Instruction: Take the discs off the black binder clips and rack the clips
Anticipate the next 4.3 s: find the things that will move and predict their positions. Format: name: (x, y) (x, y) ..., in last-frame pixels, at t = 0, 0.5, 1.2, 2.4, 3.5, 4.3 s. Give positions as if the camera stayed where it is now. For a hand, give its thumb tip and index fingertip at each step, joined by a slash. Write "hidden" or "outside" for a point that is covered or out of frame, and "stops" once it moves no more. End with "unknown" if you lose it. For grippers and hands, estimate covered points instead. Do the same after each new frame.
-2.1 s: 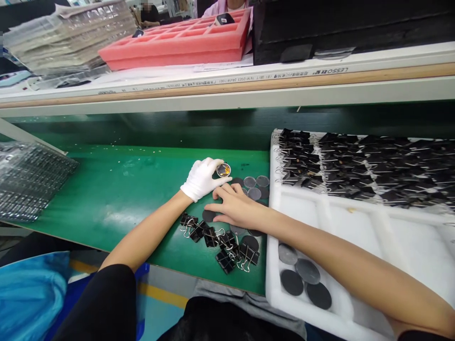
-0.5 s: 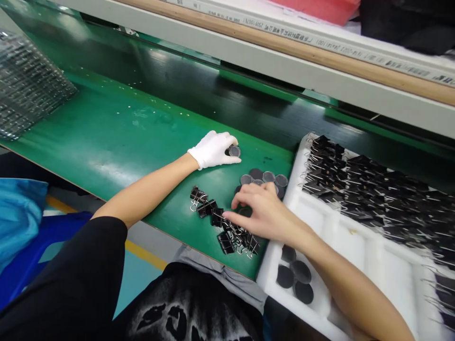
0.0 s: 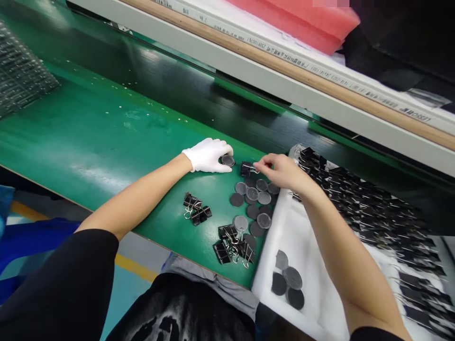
black binder clip: (247, 170) (240, 164) (240, 165) hidden (222, 158) (222, 156)
black binder clip: hidden hidden (227, 237) (229, 236) (256, 188) (240, 163)
left hand: (229, 169)/(230, 157) (233, 170)/(227, 159) (235, 170)/(227, 159) (237, 171)/(245, 161) (225, 176)/(235, 153) (228, 166)/(225, 154)
right hand: (252, 165)/(258, 174) (248, 128)/(246, 133) (250, 134)/(243, 136) (225, 243)/(243, 239) (262, 186)/(262, 193) (244, 128)/(243, 137)

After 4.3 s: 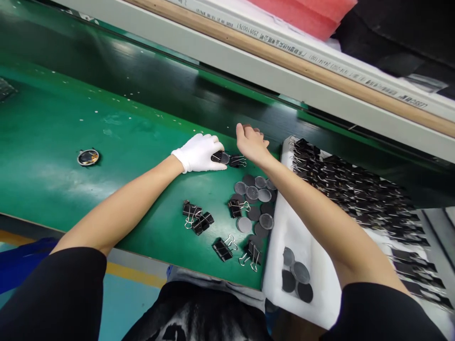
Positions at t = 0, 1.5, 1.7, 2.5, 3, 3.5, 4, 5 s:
black binder clip: (217, 156) (225, 152) (225, 158) (226, 162) (224, 155) (223, 158) (223, 158) (240, 152)
black binder clip: (237, 161) (237, 150) (234, 158) (234, 162) (232, 158) (228, 160) (229, 160) (239, 151)
left hand: (225, 166)/(220, 153) (229, 131)/(221, 155) (225, 148)/(221, 147) (231, 142)/(215, 162) (223, 141)/(214, 148) (222, 143)/(214, 151) (221, 142)/(214, 151) (221, 119)/(224, 144)
right hand: (237, 125)/(237, 133) (237, 154)/(238, 144) (235, 161)/(233, 156) (244, 137)/(238, 147) (234, 135)/(234, 135) (239, 126)/(234, 132) (241, 126)/(236, 133) (259, 162)/(252, 156)

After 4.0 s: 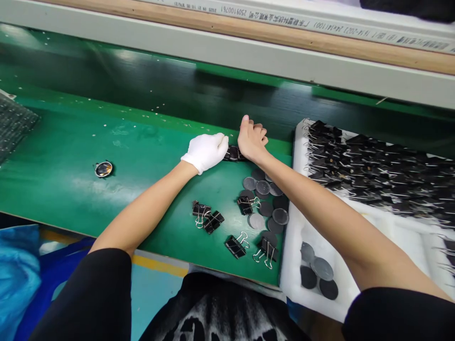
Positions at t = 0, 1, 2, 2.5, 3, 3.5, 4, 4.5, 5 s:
black binder clip: (228, 153) (241, 146) outside outside hidden hidden hidden hidden hidden
black binder clip: (236, 153) (245, 145) outside outside hidden hidden hidden hidden hidden
round watch case: (104, 170) (104, 170) hidden hidden hidden hidden (144, 164) (237, 162) (234, 158)
grey round disc: hidden hidden hidden hidden hidden hidden (270, 179) (271, 172) (240, 154)
left hand: (225, 138)/(219, 147) (221, 114)/(227, 139) unknown
right hand: (244, 117)/(241, 124) (266, 155)/(258, 149) outside outside (419, 242)/(405, 230) (262, 193)/(261, 176) (268, 191)/(261, 180) (267, 171)/(272, 158) (237, 157)/(239, 155)

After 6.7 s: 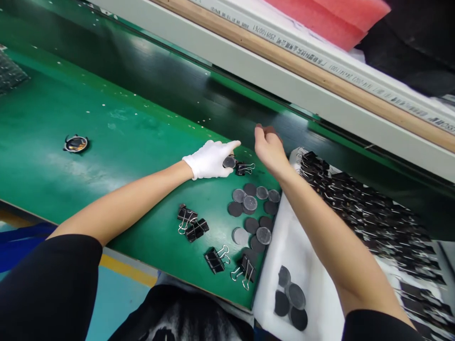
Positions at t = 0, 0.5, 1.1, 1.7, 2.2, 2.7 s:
round watch case: (229, 163) (233, 166) (233, 165) (226, 167) (227, 172) (232, 168)
grey round disc: (230, 162) (233, 165) (233, 164) (226, 166) (228, 172) (233, 167)
black binder clip: (242, 169) (243, 170) (241, 167) (230, 167) (221, 167) (224, 165)
black binder clip: (215, 260) (215, 260) (215, 260) (225, 234) (243, 172) (245, 173)
left hand: (230, 168)/(240, 143) (233, 172)/(244, 146) (236, 173)/(247, 149) (232, 181)/(237, 153) (223, 180)/(230, 159) (229, 176)/(227, 162)
right hand: (254, 125)/(253, 138) (255, 137)/(251, 138) (255, 134)/(252, 137) (228, 231)/(240, 241) (241, 168)/(250, 179) (249, 139)/(246, 143)

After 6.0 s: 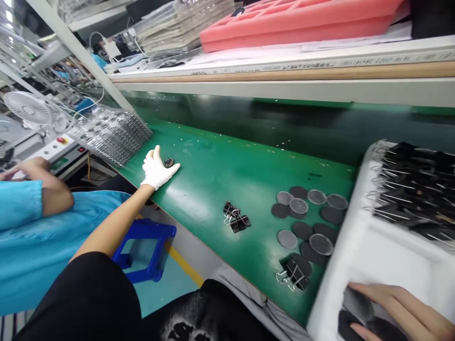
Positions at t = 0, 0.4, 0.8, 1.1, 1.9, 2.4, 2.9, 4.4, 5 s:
round watch case: (168, 163) (196, 160) (279, 178) (279, 178) (280, 177) (275, 170) (273, 171) (278, 171) (266, 170)
grey round disc: hidden (368, 302) (313, 189) (287, 181) (284, 177) (278, 170) (277, 172) (280, 171) (269, 169)
black binder clip: (240, 224) (240, 224) (240, 224) (240, 224) (252, 228) (292, 170) (293, 176) (292, 172) (274, 167)
black binder clip: (231, 211) (231, 211) (231, 211) (231, 211) (231, 211) (231, 211) (231, 211) (231, 211) (250, 201)
left hand: (179, 165)/(162, 150) (203, 165)/(199, 157) (284, 187)/(287, 171) (283, 187)/(293, 160) (285, 183)/(291, 167) (279, 176)/(287, 154) (276, 176)/(288, 153) (281, 178)/(289, 149) (264, 158)/(269, 152)

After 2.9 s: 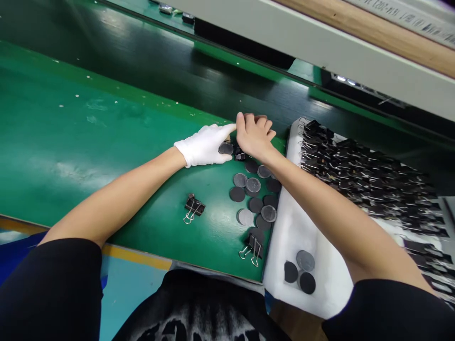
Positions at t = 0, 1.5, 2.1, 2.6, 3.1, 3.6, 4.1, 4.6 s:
black binder clip: (240, 152) (241, 149) (224, 145) (210, 141) (219, 144) (220, 145) (225, 150) (221, 146)
black binder clip: (194, 207) (194, 207) (208, 192) (237, 148) (235, 150) (237, 148) (236, 150) (235, 146)
left hand: (229, 156)/(238, 128) (233, 157)/(240, 124) (216, 135)/(220, 127) (221, 156)/(219, 135) (224, 155)/(223, 137) (227, 157)/(224, 138) (231, 161)/(227, 142) (230, 157)/(227, 136)
right hand: (241, 110)/(241, 117) (255, 108)/(251, 107) (216, 189)/(201, 186) (252, 148)/(232, 151) (233, 110)/(236, 117) (248, 112)/(240, 115) (248, 115)/(240, 120) (252, 105)/(237, 117)

